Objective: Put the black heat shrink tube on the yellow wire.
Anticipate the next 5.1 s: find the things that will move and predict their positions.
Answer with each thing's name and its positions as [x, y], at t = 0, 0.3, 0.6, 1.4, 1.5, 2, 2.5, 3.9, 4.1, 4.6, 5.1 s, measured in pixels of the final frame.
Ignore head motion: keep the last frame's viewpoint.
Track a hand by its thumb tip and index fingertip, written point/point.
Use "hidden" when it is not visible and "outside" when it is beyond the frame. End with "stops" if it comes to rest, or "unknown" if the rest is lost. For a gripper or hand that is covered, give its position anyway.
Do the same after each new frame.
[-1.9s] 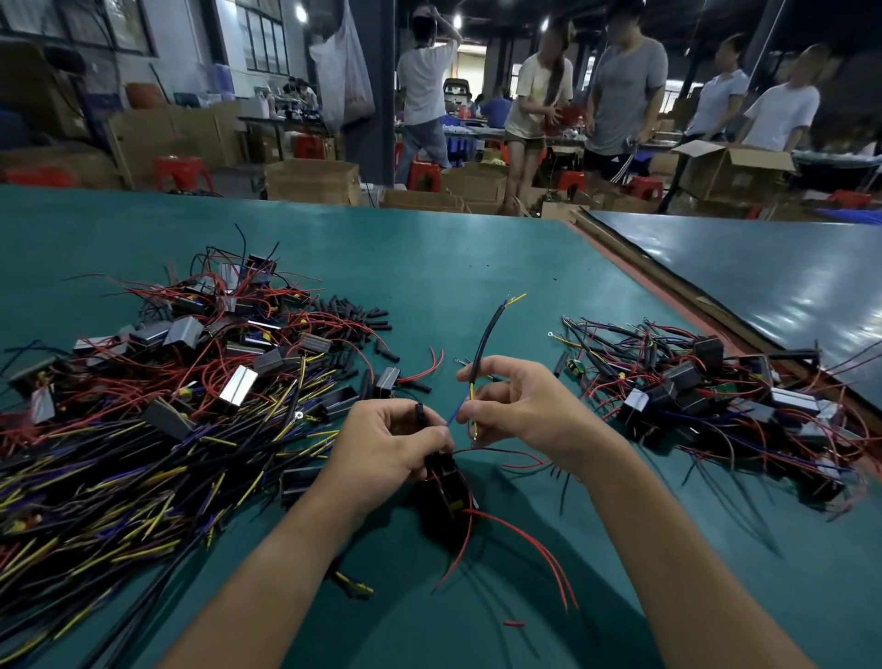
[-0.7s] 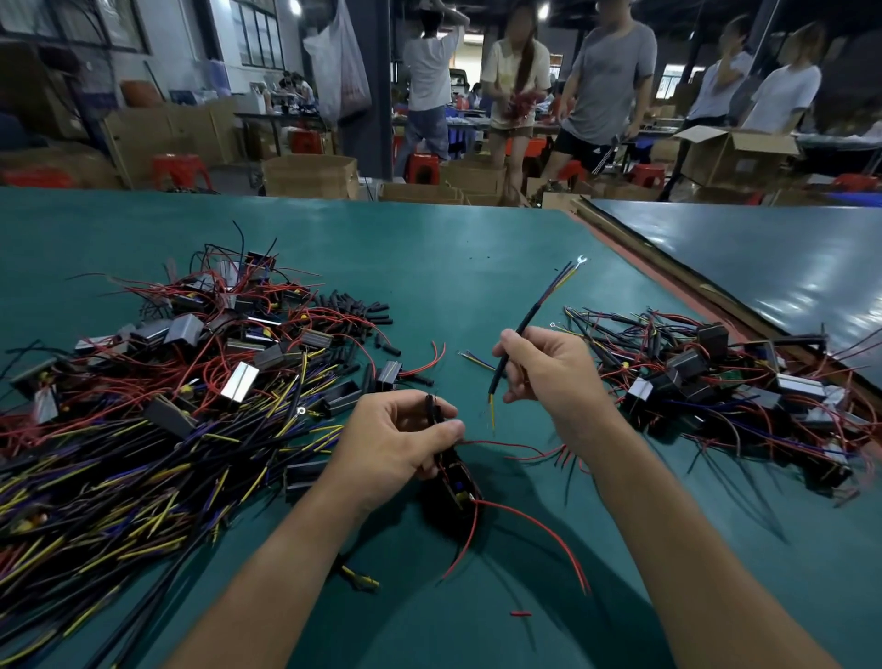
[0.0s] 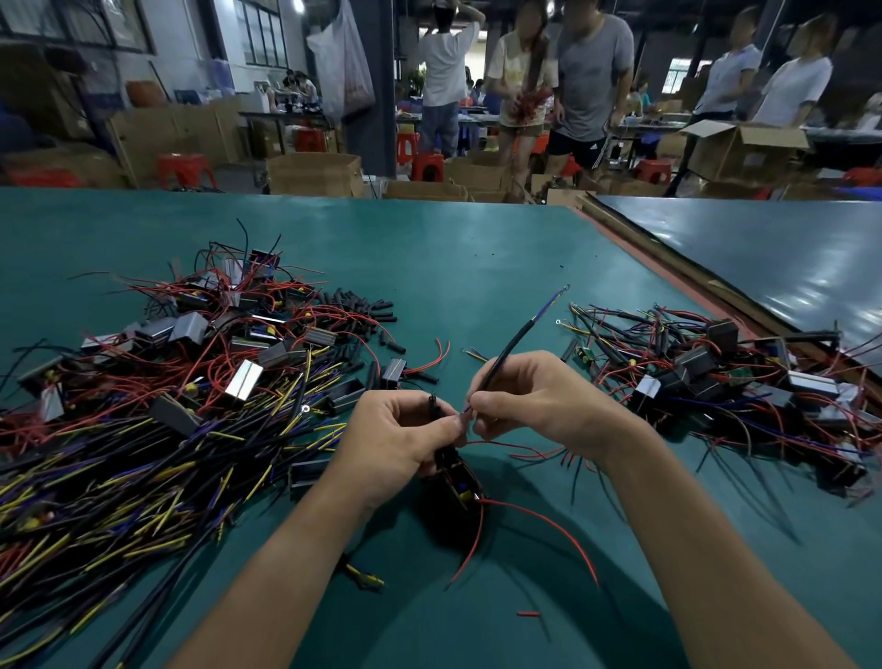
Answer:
black cable with yellow and blue wires: [507, 349] [500, 338] [515, 337] [516, 338] [514, 339] [523, 335] [528, 332] [513, 322] [520, 321] [519, 322] [513, 326]
black heat shrink tube: hidden hidden [448, 417] [454, 424] [453, 418] [452, 416] [457, 420] [457, 423] [456, 422] [458, 433] [456, 431]
left hand: [463, 420]/[462, 430] [466, 427]/[458, 430] [449, 418]/[448, 420] [456, 425]/[448, 427] [455, 418]/[450, 421] [455, 418]/[450, 420] [462, 424]/[452, 424] [459, 422]/[453, 421] [460, 422]/[454, 421] [462, 411]/[457, 406] [461, 401]/[456, 402]
right hand: [470, 401]/[471, 406] [468, 393]/[467, 400] [477, 396]/[478, 384] [471, 399]/[477, 388] [469, 401]/[474, 393] [468, 394]/[478, 381] [474, 381]/[474, 379] [474, 362]/[471, 378] [480, 352]/[476, 367] [471, 360]/[468, 370] [461, 363]/[457, 375]

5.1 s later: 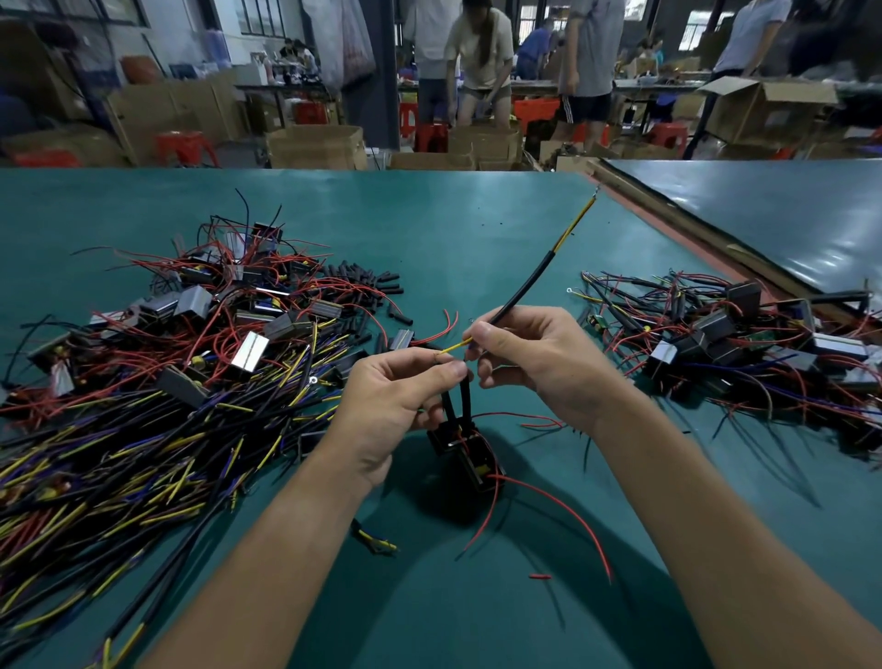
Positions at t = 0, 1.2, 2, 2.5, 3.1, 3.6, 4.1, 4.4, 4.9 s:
black cable with yellow and blue wires: [524, 290] [521, 290] [532, 307] [514, 306] [474, 348] [470, 353] [468, 349] [436, 320] [463, 351]
black heat shrink tube: [466, 397] [469, 401] [459, 404] [453, 417] [458, 409] [455, 418] [453, 417] [446, 396] [456, 424]
left hand: [470, 368]/[465, 368] [474, 374]/[484, 379] [456, 365]/[463, 378] [458, 362]/[459, 374] [461, 361]/[466, 374] [461, 364]/[467, 371] [460, 360]/[463, 378] [448, 353]/[457, 376] [472, 375]/[475, 400]
right hand: [470, 330]/[466, 342] [468, 346]/[475, 336] [468, 357]/[468, 350] [461, 355]/[468, 373] [462, 366]/[461, 366] [463, 355]/[461, 377] [463, 354]/[467, 376] [447, 337]/[447, 355] [464, 329]/[474, 368]

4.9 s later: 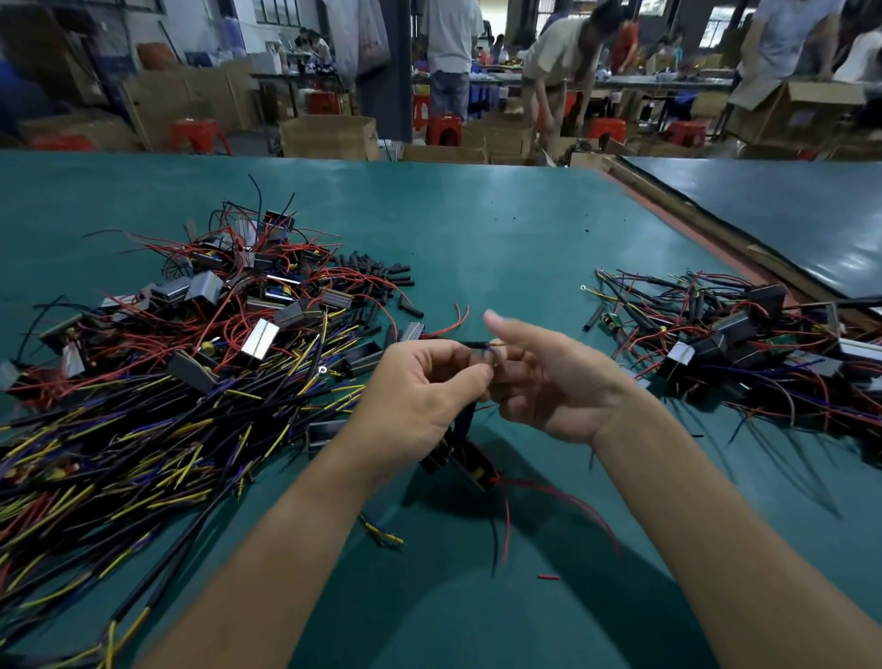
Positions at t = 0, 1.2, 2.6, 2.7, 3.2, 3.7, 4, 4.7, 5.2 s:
black cable with yellow and blue wires: [474, 345] [483, 313] [461, 307] [457, 305] [467, 326] [473, 329] [491, 334] [543, 306] [551, 301]
black driver module assembly with red wires: [463, 461] [458, 455] [462, 458] [462, 458] [468, 457] [468, 458] [470, 459] [466, 456] [470, 442]
black heat shrink tube: [464, 418] [456, 406] [456, 405] [454, 403] [455, 413] [454, 426] [455, 424] [458, 418] [454, 392]
left hand: [482, 369]/[484, 394] [464, 355]/[473, 378] [460, 355]/[468, 368] [460, 358]/[465, 371] [477, 357]/[471, 373] [478, 363]/[480, 370] [482, 365]/[481, 375] [481, 370]/[474, 352] [460, 362]/[464, 354]
right hand: [476, 322]/[485, 362] [479, 364]/[484, 356] [472, 364]/[473, 342] [469, 365]/[467, 343] [473, 353]/[479, 323] [486, 338]/[485, 356] [487, 350]/[488, 362] [489, 359]/[481, 349] [485, 340]/[482, 336]

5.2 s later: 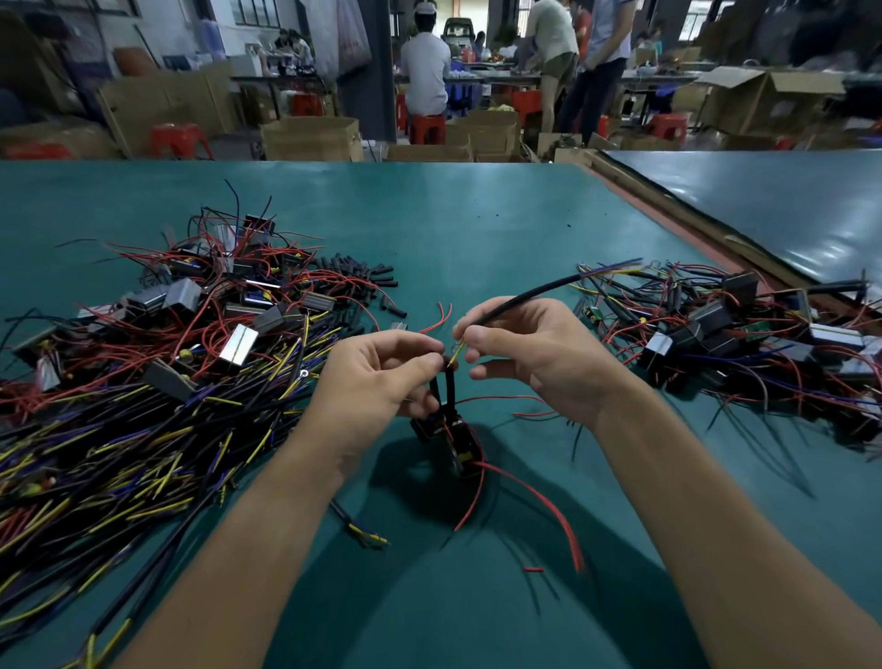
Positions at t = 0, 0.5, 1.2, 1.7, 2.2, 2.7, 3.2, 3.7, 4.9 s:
black cable with yellow and blue wires: [526, 297] [532, 287] [528, 276] [531, 286] [537, 314] [538, 317] [542, 316] [546, 325] [550, 351]
black driver module assembly with red wires: [452, 439] [450, 443] [448, 444] [447, 445] [448, 449] [441, 459] stops
left hand: [439, 360]/[443, 352] [447, 383]/[440, 372] [446, 372]/[452, 366] [449, 365]/[455, 367] [438, 365]/[454, 373] [438, 368]/[454, 372] [445, 364]/[452, 367] [441, 370]/[447, 379] [439, 364]/[448, 375]
right hand: [463, 337]/[460, 334] [458, 336]/[460, 330] [456, 344]/[458, 337] [457, 340]/[457, 350] [455, 362]/[449, 362] [454, 366]/[449, 366] [456, 358]/[457, 368] [455, 363]/[454, 370] [446, 356]/[455, 368]

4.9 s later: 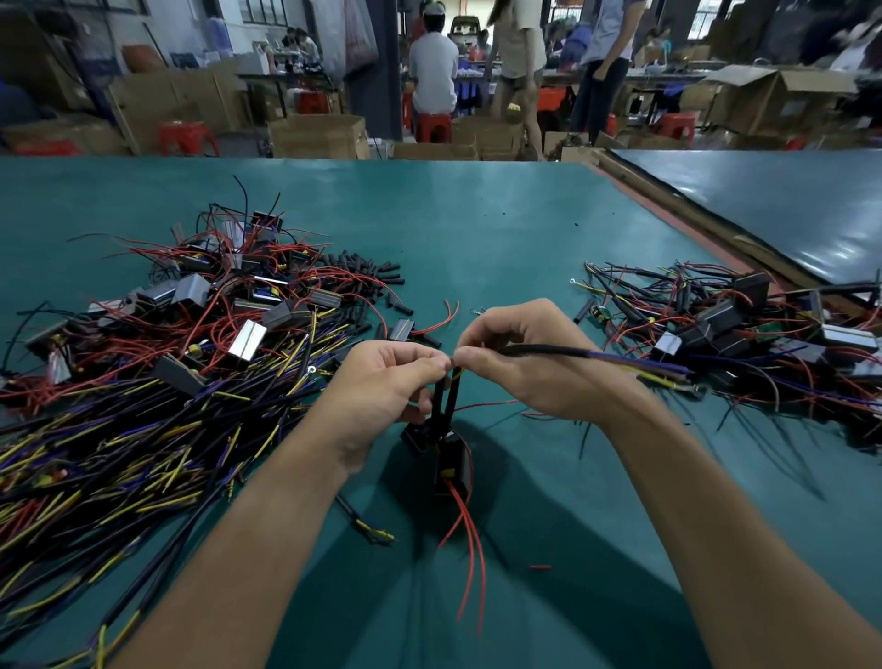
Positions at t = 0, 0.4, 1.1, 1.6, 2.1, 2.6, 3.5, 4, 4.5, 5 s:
black cable with yellow and blue wires: [558, 350] [563, 344] [503, 290] [516, 282] [522, 277] [514, 276] [506, 271] stops
black heat shrink tube: [438, 397] [435, 398] [433, 421] [448, 385] [458, 382] [463, 379] [460, 379] [447, 394] [460, 380] [463, 380]
left hand: [446, 362]/[456, 373] [447, 362]/[459, 374] [453, 371]/[450, 381] [454, 396]/[446, 382] [460, 388]/[465, 376] [465, 384]/[471, 366] [462, 381]/[468, 377] [454, 369]/[460, 368] [468, 377]/[459, 367] [470, 379]/[469, 375]
right hand: [454, 354]/[463, 366] [461, 354]/[465, 362] [459, 363]/[460, 348] [464, 346]/[462, 335] [466, 342]/[462, 316] [470, 342]/[457, 323] [462, 349]/[461, 324] [459, 357]/[459, 316] [473, 356]/[461, 320] [473, 355]/[465, 328]

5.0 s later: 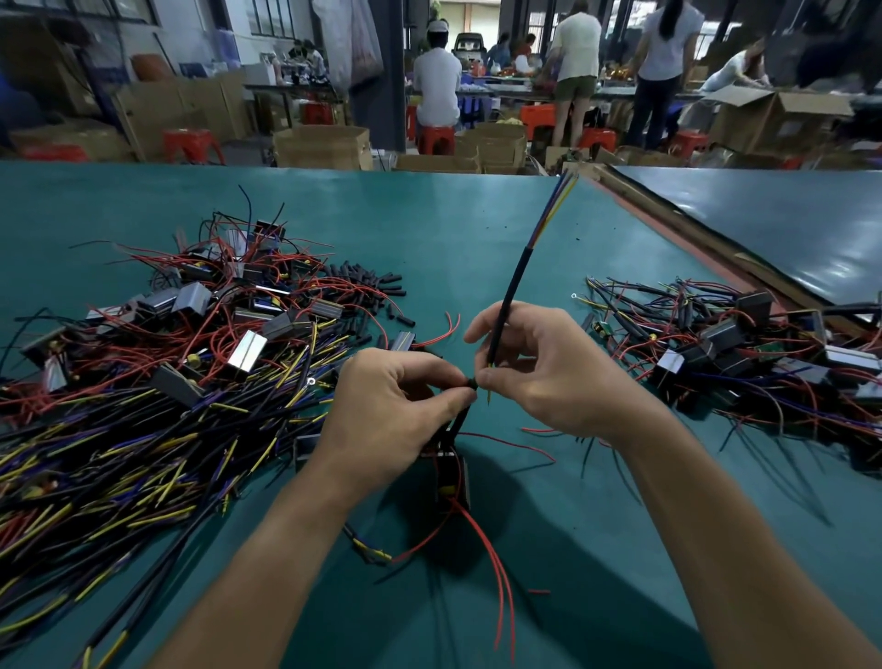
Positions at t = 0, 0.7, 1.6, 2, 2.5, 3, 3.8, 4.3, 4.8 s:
black cable with yellow and blue wires: [513, 287] [515, 283] [533, 313] [449, 293] [378, 275] [372, 279] [356, 315] [378, 317] [370, 333]
black driver module assembly with red wires: [449, 472] [448, 471] [441, 461] [440, 460] [444, 465] [454, 467] [487, 484] [512, 487] [518, 481]
black heat shrink tube: [466, 396] [459, 388] [453, 367] [425, 385] [417, 388] [410, 391] [426, 418] [438, 421] [450, 427]
left hand: [473, 395]/[471, 391] [462, 390]/[469, 379] [455, 373]/[459, 358] [450, 357]/[450, 351] [428, 335]/[433, 343] [419, 340]/[419, 341] [438, 379]/[431, 370] [439, 383]/[440, 379] [441, 390]/[441, 375]
right hand: [476, 371]/[468, 343] [474, 347]/[476, 340] [461, 358]/[468, 356] [449, 351]/[451, 343] [437, 397]/[444, 410] [441, 397]/[437, 403] [439, 391]/[450, 416] [442, 404]/[456, 425] [452, 399]/[466, 421]

